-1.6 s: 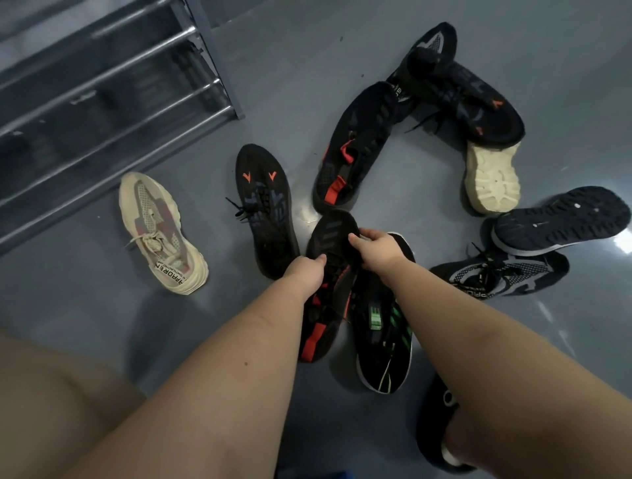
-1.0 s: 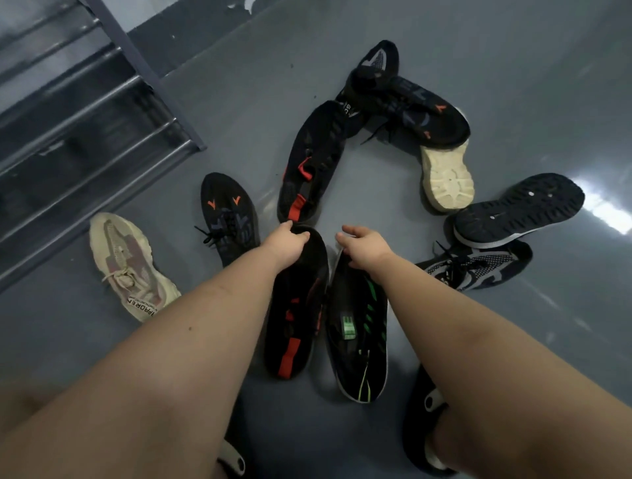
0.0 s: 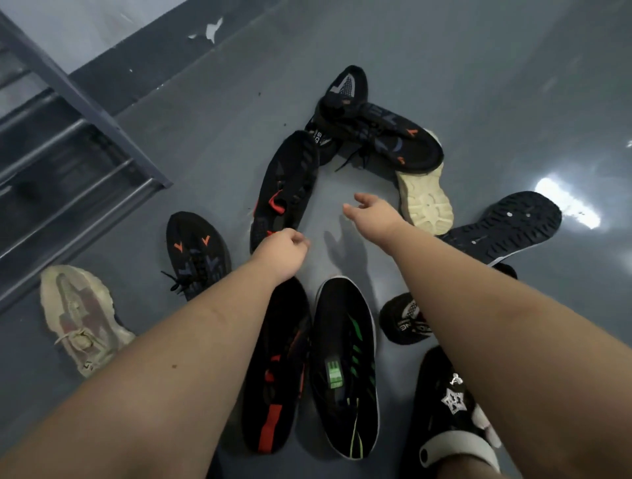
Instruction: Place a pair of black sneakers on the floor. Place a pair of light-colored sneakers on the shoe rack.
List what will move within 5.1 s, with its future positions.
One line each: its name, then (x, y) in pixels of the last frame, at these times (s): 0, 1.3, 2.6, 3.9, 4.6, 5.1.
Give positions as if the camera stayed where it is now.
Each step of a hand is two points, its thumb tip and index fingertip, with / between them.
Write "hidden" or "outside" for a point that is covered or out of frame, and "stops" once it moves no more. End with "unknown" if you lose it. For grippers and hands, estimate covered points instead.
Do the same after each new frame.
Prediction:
black sneaker with orange V marks: (383, 133) (380, 137) (207, 275) (197, 243) stops
beige sneaker with cream sole: (425, 196) (425, 196) (425, 196) (425, 196) (428, 178) (413, 175)
left hand: (307, 240)/(303, 238) (348, 114)/(320, 106) (161, 326)/(168, 320) (250, 216)/(239, 185) (414, 210)/(392, 208) (423, 200)/(408, 214)
right hand: (343, 204)/(356, 194) (430, 152)/(430, 152) (204, 233)/(220, 223) (259, 255)/(269, 220) (440, 218)/(455, 200) (428, 195)/(429, 201)

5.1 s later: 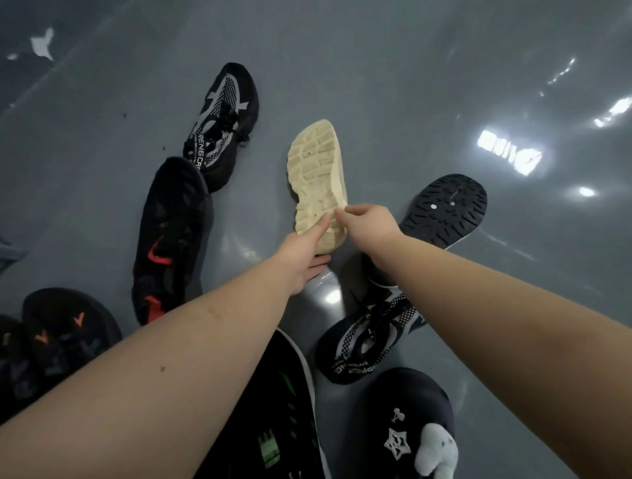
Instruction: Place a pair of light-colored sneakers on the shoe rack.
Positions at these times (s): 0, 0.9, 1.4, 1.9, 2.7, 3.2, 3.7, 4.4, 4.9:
beige sneaker with cream sole: (318, 186) outside hidden hidden outside outside outside outside outside
left hand: (332, 215)/(325, 229) outside/(17, 406) unknown
right hand: (335, 209)/(343, 212) outside unknown

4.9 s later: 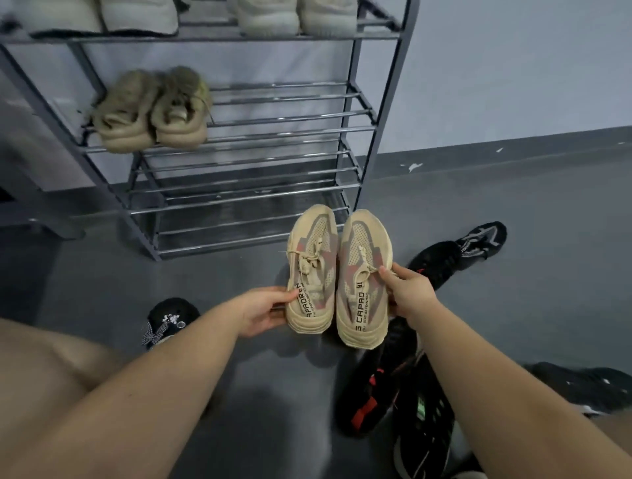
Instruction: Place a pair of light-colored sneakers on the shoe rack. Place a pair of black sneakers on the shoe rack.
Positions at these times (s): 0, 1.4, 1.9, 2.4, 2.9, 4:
beige sneaker with cream sole: (363, 278) (333, 112) (325, 113) (323, 108) (320, 102) (320, 102)
beige sneaker with cream sole: (312, 269) (281, 109) (277, 111) (279, 111) (277, 105) (277, 105)
left hand: (299, 295)/(305, 295) (274, 114)/(278, 118) (270, 109)/(274, 113) (267, 102)/(262, 113) (306, 164)/(291, 130) (330, 295)/(309, 287)
right hand: (378, 267)/(377, 264) (340, 74)/(342, 93) (329, 75)/(330, 88) (333, 83)/(336, 94) (353, 179)/(365, 153) (372, 300)/(386, 285)

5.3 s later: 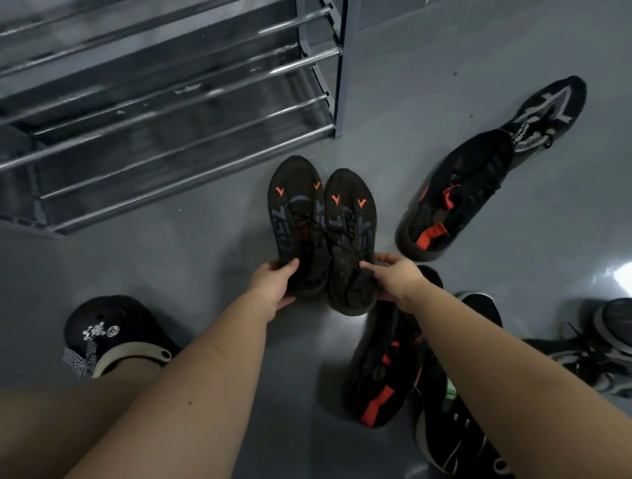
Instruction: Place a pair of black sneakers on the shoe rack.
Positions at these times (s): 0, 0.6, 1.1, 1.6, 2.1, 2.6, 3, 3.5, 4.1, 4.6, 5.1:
black sneaker with orange V marks: (351, 241) (377, 228) (352, 211) (132, 209) (85, 190) (79, 136) (81, 119) (66, 120) (37, 102) stops
black sneaker with orange V marks: (299, 227) (307, 221) (222, 216) outside outside outside outside outside outside stops
left hand: (298, 258)/(291, 261) (294, 274)/(290, 267) (162, 342)/(173, 339) outside outside outside outside outside outside (52, 279)/outside (593, 455)/(505, 208)
right hand: (359, 263)/(365, 258) (401, 263)/(399, 250) (394, 311)/(376, 280) (68, 308)/(82, 276) (13, 230)/(49, 219) (11, 112)/(38, 121) (21, 84)/(54, 99) (27, 91)/(45, 103) (23, 131)/(71, 117) (57, 273)/(106, 121) outside

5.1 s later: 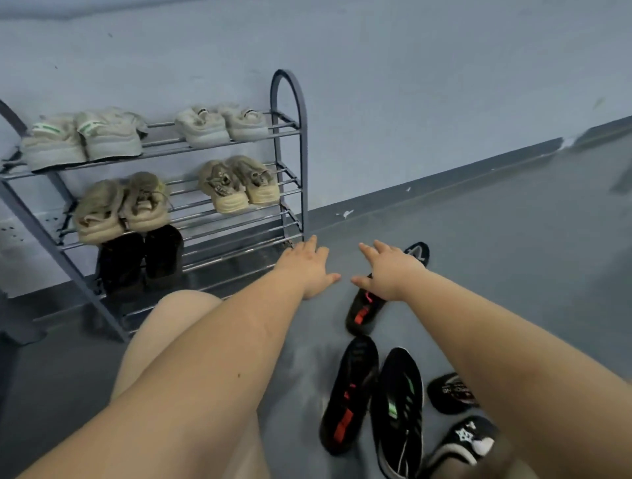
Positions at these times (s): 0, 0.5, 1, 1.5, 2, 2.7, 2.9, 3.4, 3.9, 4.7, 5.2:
black sneaker with red heel tab: (349, 395) (349, 395) (349, 395) (349, 395) (351, 396) (350, 378) (344, 369) (375, 340) (403, 315) (401, 310) (369, 290)
black sneaker with red heel tab: (365, 308) (365, 308) (365, 308) (365, 308) (365, 308) (365, 308) (365, 308) (365, 308) (372, 297) (368, 305) (329, 289)
left hand: (340, 273)/(324, 243) (400, 294)/(385, 268) (373, 320)/(360, 300) (361, 352)/(344, 339) (357, 370)/(341, 384) (345, 354)/(343, 366) (335, 346)/(341, 357) (361, 321)/(370, 327) (359, 299)/(352, 305) (361, 308)/(362, 310) (319, 295)/(325, 297)
right hand: (350, 277)/(360, 239) (415, 299)/(426, 268) (398, 322)/(408, 301) (385, 348)/(397, 337) (373, 366)/(381, 357) (364, 356)/(374, 353) (357, 352)/(360, 359) (387, 331)/(385, 337) (415, 307)/(415, 314) (414, 305)/(413, 308) (381, 293)/(376, 289)

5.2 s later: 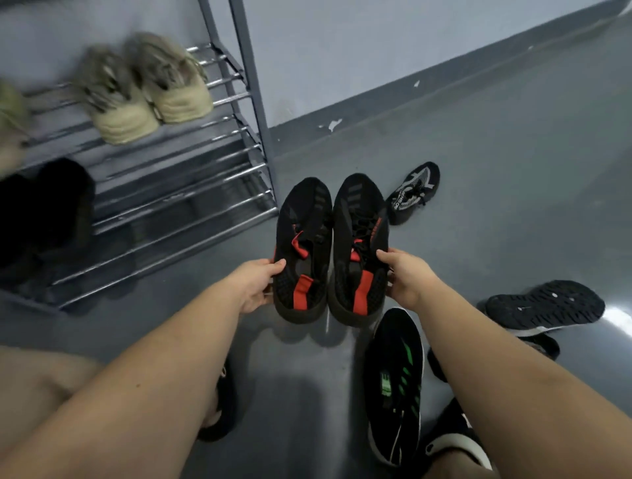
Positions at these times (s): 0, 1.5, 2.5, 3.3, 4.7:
black sneaker with red heel tab: (358, 250) (212, 200) (208, 168) (207, 160) (207, 160)
black sneaker with red heel tab: (302, 250) (183, 218) (190, 195) (167, 178) (167, 178)
left hand: (285, 263)/(294, 266) (141, 229)/(150, 233) (145, 180)/(155, 182) (204, 172)/(164, 156) (390, 393)/(376, 350)
right hand: (375, 255)/(368, 246) (241, 202)/(230, 186) (220, 146)/(215, 147) (257, 179)/(268, 158) (449, 415)/(461, 383)

